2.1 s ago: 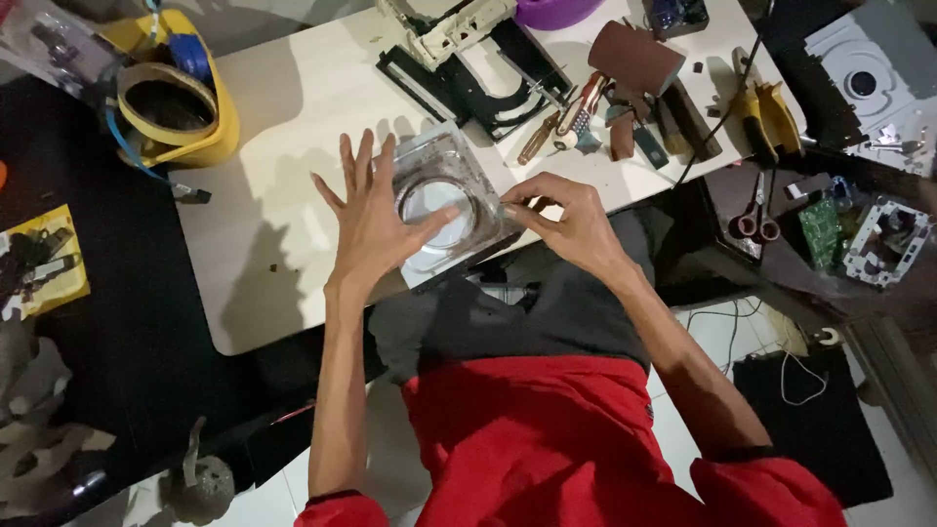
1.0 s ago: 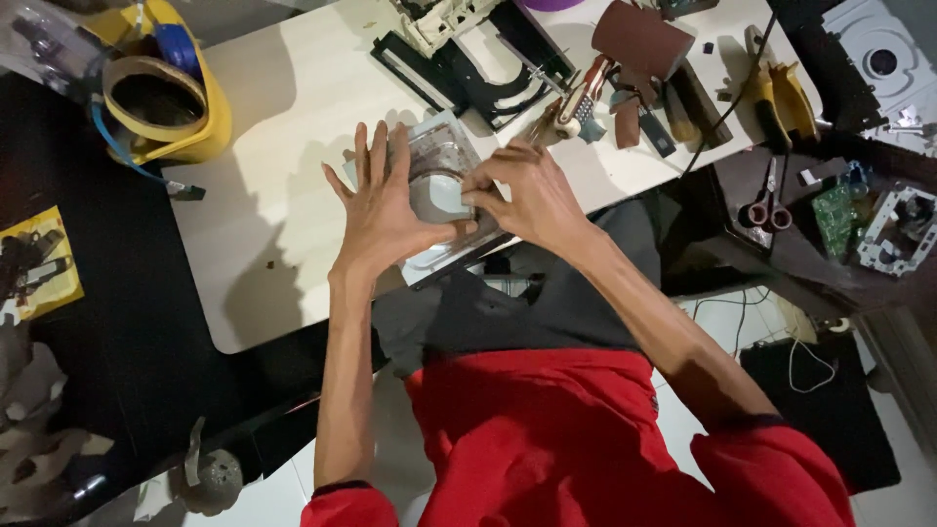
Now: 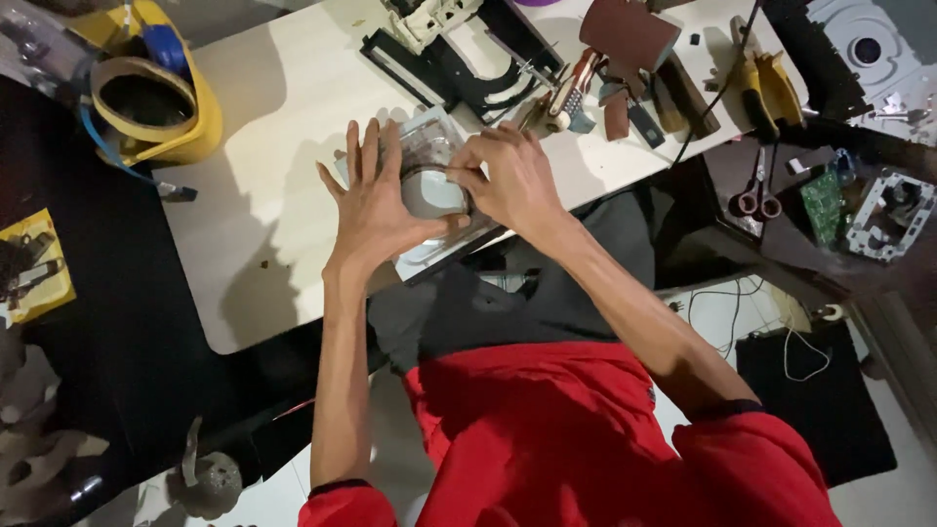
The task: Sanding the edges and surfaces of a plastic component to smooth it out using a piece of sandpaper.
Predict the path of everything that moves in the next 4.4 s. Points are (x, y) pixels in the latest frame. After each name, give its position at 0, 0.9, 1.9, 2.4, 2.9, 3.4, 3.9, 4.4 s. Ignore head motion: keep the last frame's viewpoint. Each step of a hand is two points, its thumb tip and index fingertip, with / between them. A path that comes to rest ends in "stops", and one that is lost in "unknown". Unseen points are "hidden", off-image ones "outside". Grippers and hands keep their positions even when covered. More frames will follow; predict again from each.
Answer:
small piece of sandpaper: (451, 174) (502, 155) (454, 177) (447, 170) (416, 168) (417, 168) (442, 173) (435, 158)
left hand: (451, 225)/(400, 124) (465, 203)/(402, 127) (410, 162)/(398, 124) (391, 177)/(400, 122) (392, 191)/(397, 128) (389, 190)/(395, 127) stops
right hand: (452, 177)/(459, 171) (504, 156)/(507, 146) (454, 184)/(453, 180) (443, 176)/(454, 175) (417, 169)/(424, 165) (420, 178)/(423, 171) (443, 178)/(449, 172) (435, 161)/(440, 159)

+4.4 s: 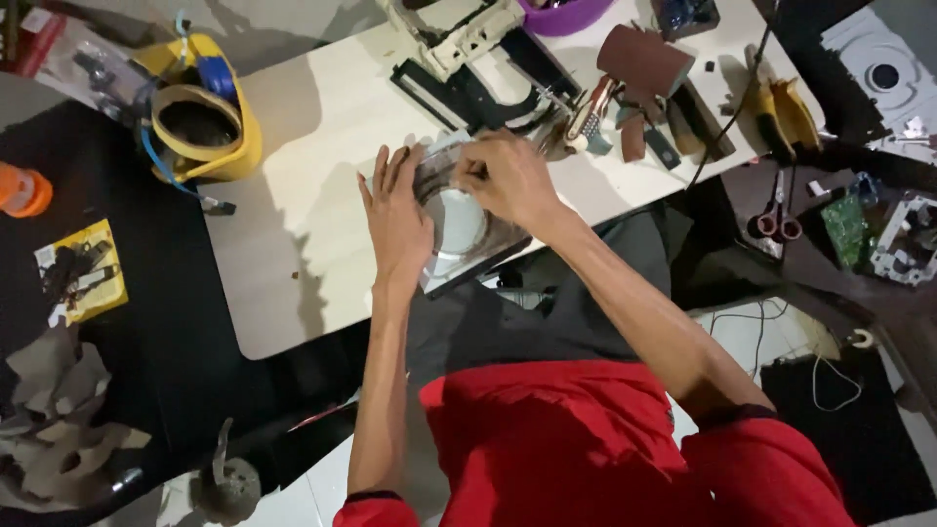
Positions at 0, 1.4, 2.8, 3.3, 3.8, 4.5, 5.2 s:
small piece of sandpaper: (457, 179) (475, 192) (569, 205) (576, 270) (552, 276) (541, 274) (533, 286)
left hand: (409, 202)/(423, 149) (420, 178)/(423, 148) (496, 197)/(424, 155) (562, 294)/(516, 205) (538, 275)/(508, 201) (514, 257)/(493, 197) (342, 261)/(366, 246)
right hand: (457, 181)/(462, 179) (480, 200)/(487, 194) (569, 194)/(567, 197) (576, 262)/(573, 266) (549, 271)/(549, 271) (546, 270)/(545, 266) (539, 279)/(539, 280)

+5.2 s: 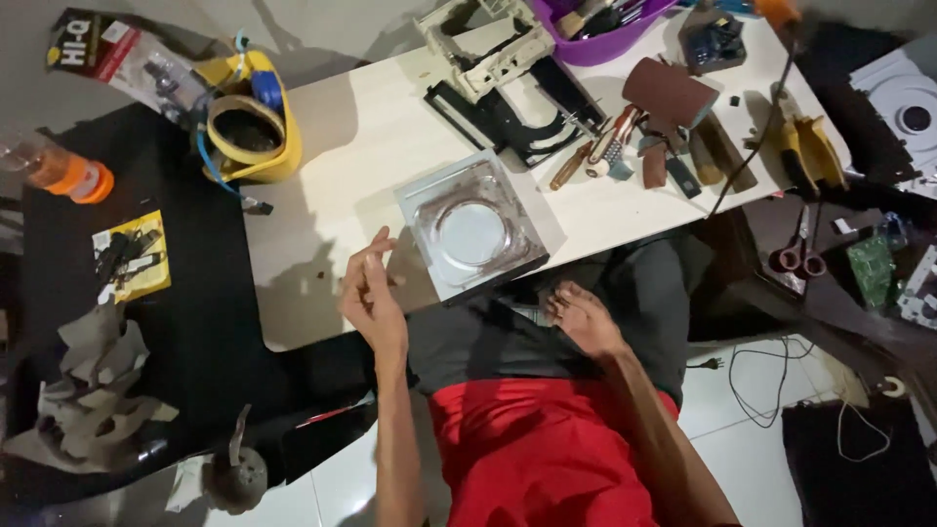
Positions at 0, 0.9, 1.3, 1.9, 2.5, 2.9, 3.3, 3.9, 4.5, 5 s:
square silver drive casing with clear plastic top: (471, 227) (468, 223) (470, 230) (478, 235) (477, 240) (475, 240) (475, 243) (468, 251) stops
small piece of sandpaper: (552, 299) (507, 305) (493, 332) (517, 331) (565, 309) (554, 299) (560, 302) stops
left hand: (368, 257)/(392, 245) (473, 298)/(416, 243) (455, 276)/(411, 235) (468, 310)/(422, 226) (512, 314)/(521, 309) (508, 279)/(532, 292) (508, 286)/(521, 298) (478, 283)/(497, 319) (461, 292)/(457, 296) (430, 282)/(450, 301)
right hand: (558, 291)/(558, 293) (510, 308)/(513, 310) (496, 335)/(499, 336) (522, 336)/(522, 336) (574, 310)/(573, 311) (554, 290)/(553, 297) (561, 296)/(563, 300) stops

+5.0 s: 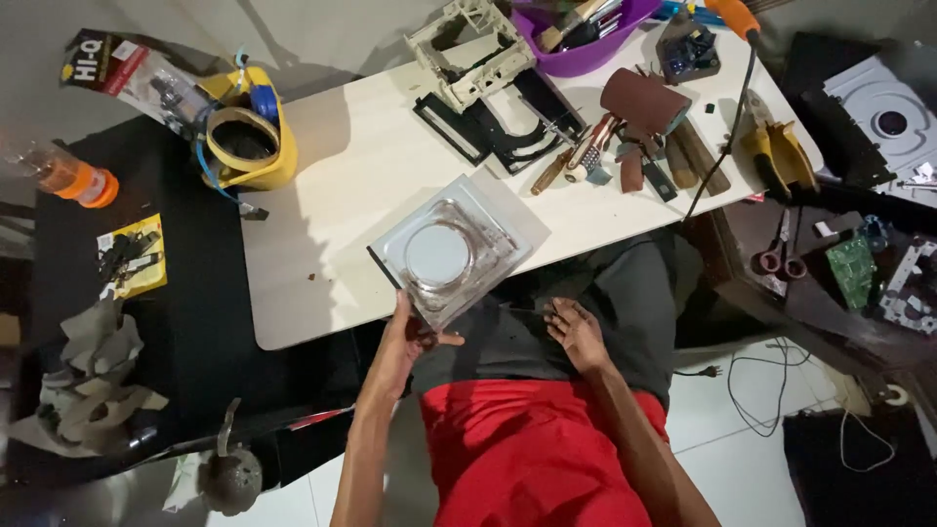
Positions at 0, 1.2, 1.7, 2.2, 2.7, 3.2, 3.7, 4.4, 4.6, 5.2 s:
small piece of sandpaper: (548, 309) (560, 297) (571, 302) (558, 268) (463, 230) (451, 214) (445, 210) (480, 200) (487, 193) (461, 223)
right hand: (552, 300)/(555, 304) (573, 291)/(566, 288) (577, 296)/(575, 296) (558, 264)/(554, 253) (464, 230)/(464, 226) (461, 218)/(467, 221) (452, 212)/(451, 210) (485, 195)/(471, 186) (483, 197)/(478, 177) (461, 230)/(461, 210)

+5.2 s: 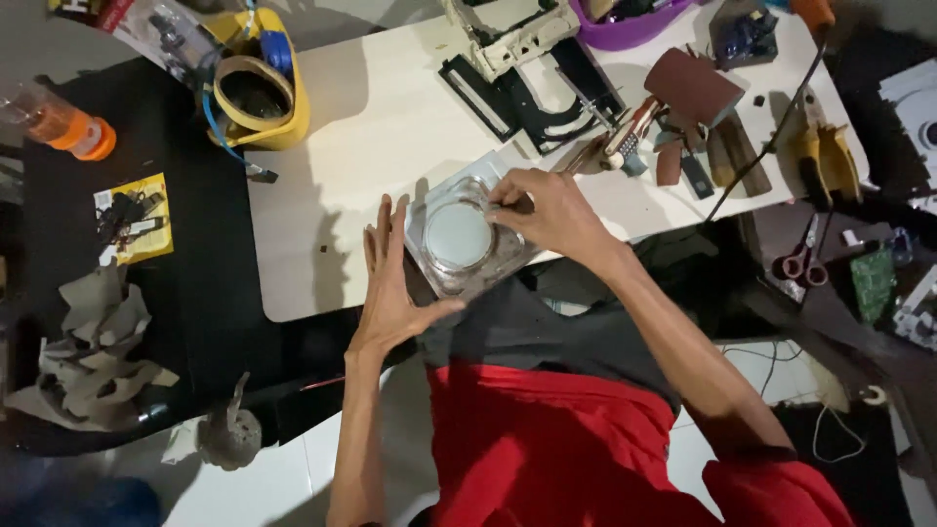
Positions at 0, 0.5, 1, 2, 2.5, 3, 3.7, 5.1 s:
small piece of sandpaper: (490, 211) (489, 219) (484, 211) (464, 197) (483, 207) stops
right hand: (490, 218)/(492, 197) (488, 226)/(492, 214) (488, 218)/(494, 211) (468, 201)/(470, 199) (485, 215)/(490, 212) (491, 222)/(496, 217) (479, 214)/(488, 210) (485, 223)/(497, 220)

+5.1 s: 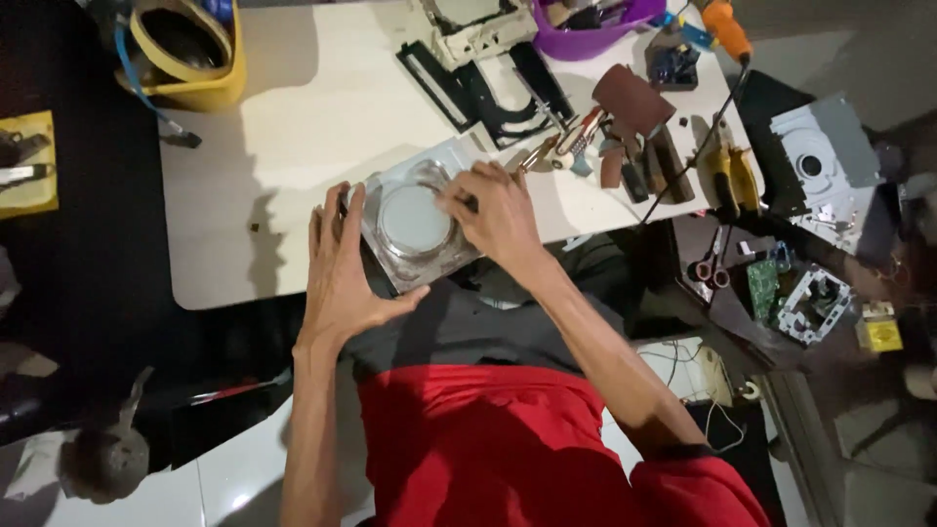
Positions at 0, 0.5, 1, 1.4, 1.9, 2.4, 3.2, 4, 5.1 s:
square silver drive casing with clear plastic top: (425, 214) (424, 214) (428, 210) (430, 213) (430, 213) (431, 212) (408, 186) stops
small piece of sandpaper: (442, 198) (448, 218) (445, 198) (433, 184) (457, 185) (532, 181) (516, 187) (436, 189) (428, 209)
left hand: (431, 294)/(365, 183) (432, 293)/(370, 184) (432, 287)/(369, 177) (434, 290)/(370, 180) (438, 302)/(363, 177) (430, 293)/(363, 179) (453, 252)/(350, 187) (456, 268)/(371, 162) (457, 267)/(382, 168)
right hand: (444, 209)/(457, 206) (449, 218)/(459, 218) (449, 202)/(456, 202) (437, 191)/(444, 190) (459, 193)/(459, 186) (528, 186)/(531, 179) (511, 188)/(515, 172) (432, 197)/(439, 192) (428, 209)/(432, 205)

